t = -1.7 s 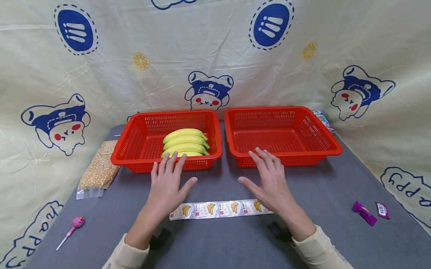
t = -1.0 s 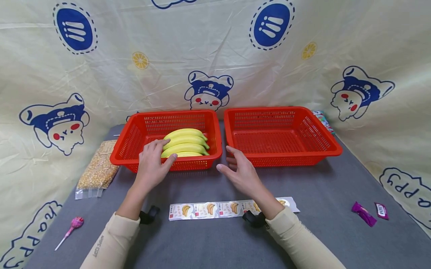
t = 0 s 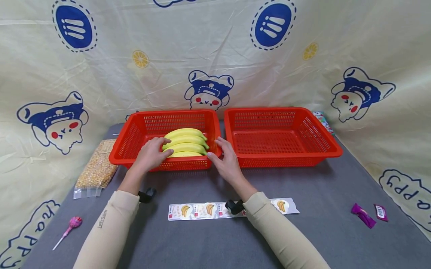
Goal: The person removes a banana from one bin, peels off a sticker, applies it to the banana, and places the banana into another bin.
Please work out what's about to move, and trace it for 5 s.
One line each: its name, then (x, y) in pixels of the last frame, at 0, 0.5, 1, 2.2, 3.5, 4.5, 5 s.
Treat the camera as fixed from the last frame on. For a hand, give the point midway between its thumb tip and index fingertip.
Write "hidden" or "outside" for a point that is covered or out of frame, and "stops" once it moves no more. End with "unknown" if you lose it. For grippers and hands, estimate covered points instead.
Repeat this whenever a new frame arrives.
yellow banana: (185, 155) (185, 155) (185, 155) (184, 153) (186, 177) (217, 180) (217, 180)
left hand: (179, 147) (182, 150) (184, 154) (184, 152) (180, 182) (219, 180) (218, 178)

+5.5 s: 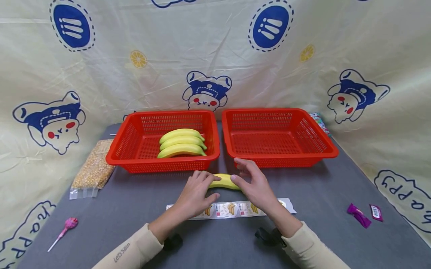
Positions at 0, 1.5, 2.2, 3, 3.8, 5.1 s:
banana label sticker: (275, 207) (275, 207) (272, 213) (273, 215) (279, 215) (236, 197)
left hand: (228, 188) (259, 210) (260, 215) (259, 215) (259, 215) (239, 198)
right hand: (240, 168) (282, 208) (285, 211) (286, 213) (287, 214) (250, 200)

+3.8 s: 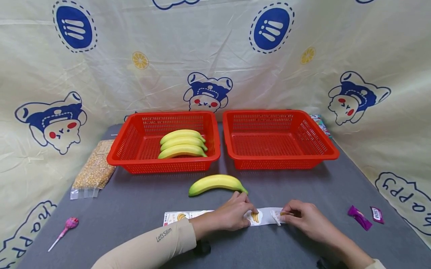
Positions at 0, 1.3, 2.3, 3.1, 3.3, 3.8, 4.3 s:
banana label sticker: (279, 217) (236, 198) (218, 180) (217, 181) (217, 181) (221, 187) (220, 186)
left hand: (260, 217) (240, 199) (219, 180) (219, 180) (219, 180) (222, 185) (221, 185)
right hand: (287, 215) (251, 201) (231, 180) (231, 180) (231, 180) (236, 186) (234, 185)

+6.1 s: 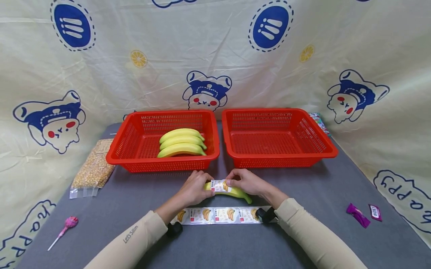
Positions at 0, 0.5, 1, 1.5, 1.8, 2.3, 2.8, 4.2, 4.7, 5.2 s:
left hand: (222, 186) (223, 182) (223, 179) (223, 186) (221, 186) (221, 186) (222, 186) (222, 187) (216, 187) (209, 191)

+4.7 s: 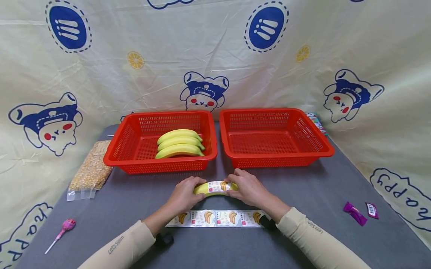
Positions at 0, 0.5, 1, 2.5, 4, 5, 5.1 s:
yellow banana: (217, 188) (216, 189) (216, 189) (246, 154) (259, 152) stops
banana label sticker: (218, 186) (216, 187) (216, 188) (243, 152) (260, 150) stops
left hand: (214, 188) (207, 191) (207, 192) (230, 159) (255, 151) (258, 148) (259, 146)
right hand: (233, 188) (231, 190) (255, 174) (288, 155) stops

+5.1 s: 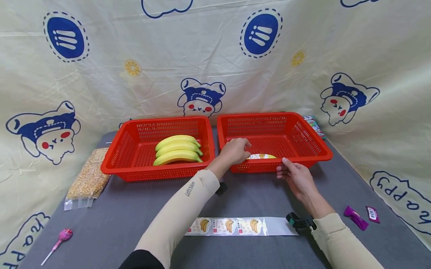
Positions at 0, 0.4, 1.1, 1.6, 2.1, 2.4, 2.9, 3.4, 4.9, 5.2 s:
yellow banana: (178, 156) (178, 156) (178, 156) (178, 156) (178, 156) (178, 156) (178, 156) (178, 155) (177, 187) (194, 190)
left hand: (257, 151) (245, 155) (190, 152) (172, 145) (172, 148) (176, 150) (177, 156) (176, 153) (169, 191) (186, 193)
right hand: (285, 160) (272, 170) (230, 166) (216, 158) (212, 152) stops

